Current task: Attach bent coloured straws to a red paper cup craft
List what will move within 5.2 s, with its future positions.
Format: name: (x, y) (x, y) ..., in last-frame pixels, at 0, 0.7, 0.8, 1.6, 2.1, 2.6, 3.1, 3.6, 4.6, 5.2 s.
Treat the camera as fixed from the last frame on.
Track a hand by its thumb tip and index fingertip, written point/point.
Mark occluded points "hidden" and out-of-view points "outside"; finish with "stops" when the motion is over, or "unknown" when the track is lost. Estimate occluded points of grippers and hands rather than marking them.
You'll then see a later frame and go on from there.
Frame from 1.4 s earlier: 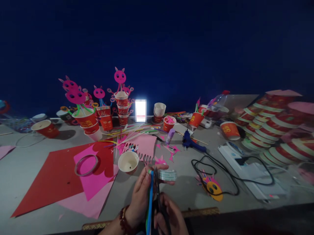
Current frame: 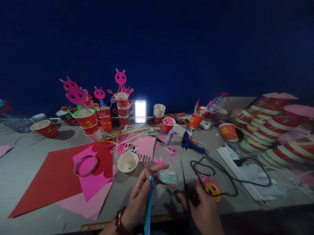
bundle of blue, green and pink straws: (149, 206) (148, 211) (149, 214) (166, 210) (166, 208) (163, 203) (156, 204) (140, 208) (143, 198) (148, 203)
black-handled scissors: (186, 188) (184, 180) (184, 180) (182, 184) stops
roll of clear tape: (167, 177) (169, 183) (170, 185) (172, 192) (172, 189) (170, 182) (177, 170) (181, 160) stops
left hand: (150, 179)/(155, 185) (154, 188)/(156, 193) (155, 191)/(157, 196) (169, 213)/(170, 211) (168, 213)/(169, 210) (165, 206)/(167, 206) (159, 203)/(160, 207) (146, 182)/(147, 191) (147, 173)/(155, 189) (155, 184)/(162, 196)
right hand: (180, 195)/(185, 193) (189, 189)/(193, 188) (189, 185)/(191, 184) (180, 198)/(170, 191) (177, 192)/(177, 195) (171, 184)/(175, 186) (180, 172)/(181, 172) (185, 165)/(185, 158) (145, 186)/(150, 176) (144, 171)/(154, 175)

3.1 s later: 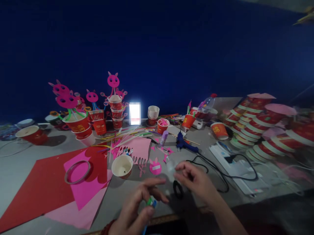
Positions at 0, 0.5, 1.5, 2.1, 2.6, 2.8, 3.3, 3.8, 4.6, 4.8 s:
bundle of blue, green and pink straws: (150, 206) (134, 212) (137, 201) (143, 205) (146, 184) (147, 180) (148, 173) (154, 176) (170, 164) (164, 167)
roll of clear tape: (171, 170) (176, 160) stops
red paper cup with punched holes: (122, 166) (122, 166) (122, 166) (122, 166) (122, 166) (122, 166) (122, 166) (122, 166) (133, 163) (133, 165)
left hand: (152, 204)/(154, 208) (140, 184)/(141, 194) (141, 175)/(149, 191) (149, 186)/(156, 197) (150, 183)/(154, 185) (150, 180)/(154, 186) (148, 175)/(151, 181) (142, 193)/(144, 190) (133, 172)/(133, 151) (133, 175)/(133, 152)
right hand: (174, 171)/(175, 172) (179, 165)/(179, 157) (139, 189)/(144, 178) (138, 173)/(148, 176) (144, 162)/(146, 166) (147, 159)/(148, 161) (145, 158)/(145, 160) (151, 157)/(152, 163) (181, 176)/(181, 172) unknown

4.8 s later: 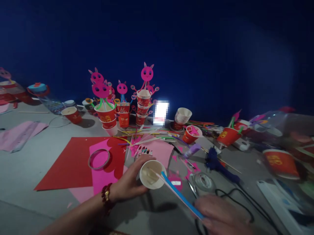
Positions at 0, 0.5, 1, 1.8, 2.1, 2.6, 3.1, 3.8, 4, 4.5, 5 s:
bundle of blue, green and pink straws: (198, 201) (176, 202) (180, 203) (174, 182) (171, 195) (173, 197) (168, 193) (167, 183) (166, 181) (164, 177) (167, 186)
red paper cup with punched holes: (153, 174) (155, 177) (156, 180) (159, 189) (153, 189) (153, 187) (154, 188) (151, 185) stops
left hand: (150, 185)/(154, 159) (150, 186)/(157, 162) (152, 189)/(159, 165) (154, 211)/(161, 174) (149, 209)/(157, 173) (151, 208)/(158, 173) (150, 211)/(158, 169) (142, 169)/(156, 162) stops

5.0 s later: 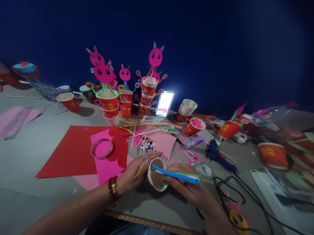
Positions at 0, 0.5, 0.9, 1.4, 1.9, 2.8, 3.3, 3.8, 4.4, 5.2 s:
bundle of blue, green and pink straws: (174, 175) (171, 166) (174, 168) (166, 169) (168, 168) (164, 166) (165, 168) (166, 168) (161, 164) (161, 161)
red paper cup with punched holes: (158, 174) (156, 167) (160, 174) (160, 176) (160, 172) (156, 178) (159, 180) (160, 185) (156, 185) (160, 186)
left hand: (150, 159)/(161, 153) (148, 152)/(158, 149) (158, 193)/(163, 158) (157, 187)/(164, 172) (158, 186)/(162, 165) (162, 184)/(161, 155) (166, 191)/(165, 162) (159, 208)/(165, 163) (152, 143)/(153, 145) (164, 146)/(161, 147)
right hand: (167, 178)/(163, 179) (167, 177)/(167, 159) (180, 165)/(176, 163) (167, 169)/(164, 168) (170, 165)/(168, 165) (162, 164)/(161, 165) (165, 161)/(166, 170) (166, 160)/(166, 167) (161, 154)/(162, 160) (160, 152)/(157, 159)

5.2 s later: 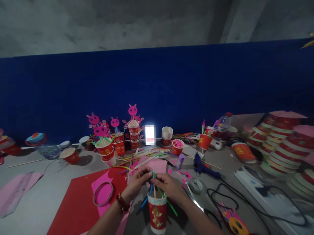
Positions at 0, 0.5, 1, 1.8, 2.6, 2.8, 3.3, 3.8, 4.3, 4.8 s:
bundle of blue, green and pink straws: (154, 187) (154, 189) (152, 188) (152, 190) (152, 190) (152, 190) (155, 184) (165, 182) (164, 180) (162, 176)
red paper cup with punched holes: (158, 211) (156, 212) (153, 213) (155, 212) (155, 212) (156, 212) (156, 207) (160, 201) (160, 199) (159, 196)
left hand: (153, 173)/(153, 174) (153, 176)/(152, 175) (153, 172)/(151, 176) (154, 171)/(151, 176) (154, 171)/(152, 177) (155, 172)/(152, 178) (140, 195)/(139, 175) (151, 212)/(151, 188) (153, 210)/(152, 187) (153, 207)/(152, 187)
right hand: (151, 179)/(152, 187) (151, 180)/(155, 188) (150, 180)/(158, 190) (149, 182)/(157, 192) (149, 182)/(158, 192) (149, 183)/(158, 192) (153, 177)/(156, 187) (163, 177)/(163, 178) (163, 175)/(164, 178) (162, 169)/(165, 176)

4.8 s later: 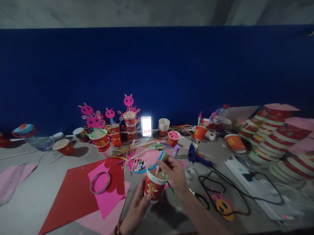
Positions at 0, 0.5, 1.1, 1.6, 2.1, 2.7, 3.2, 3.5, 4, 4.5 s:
bundle of blue, green and pink straws: (158, 166) (157, 164) (148, 162) (141, 166) (143, 167) (142, 167) (144, 165) (144, 163) stops
red paper cup with punched holes: (155, 184) (154, 183) (148, 182) (143, 190) (145, 186) (143, 190) (145, 186) (147, 183) (145, 175) (144, 173)
left hand: (148, 193)/(148, 176) (148, 192)/(147, 176) (142, 186)/(149, 178) (141, 183)/(152, 192) unknown
right hand: (157, 160)/(160, 166) (156, 158)/(159, 165) (162, 165)/(157, 160) (151, 187)/(149, 155) (149, 187)/(150, 162) (156, 193)/(152, 169) (162, 184)/(155, 182) (162, 183)/(154, 180) (157, 182)/(150, 181) (158, 182)/(149, 177)

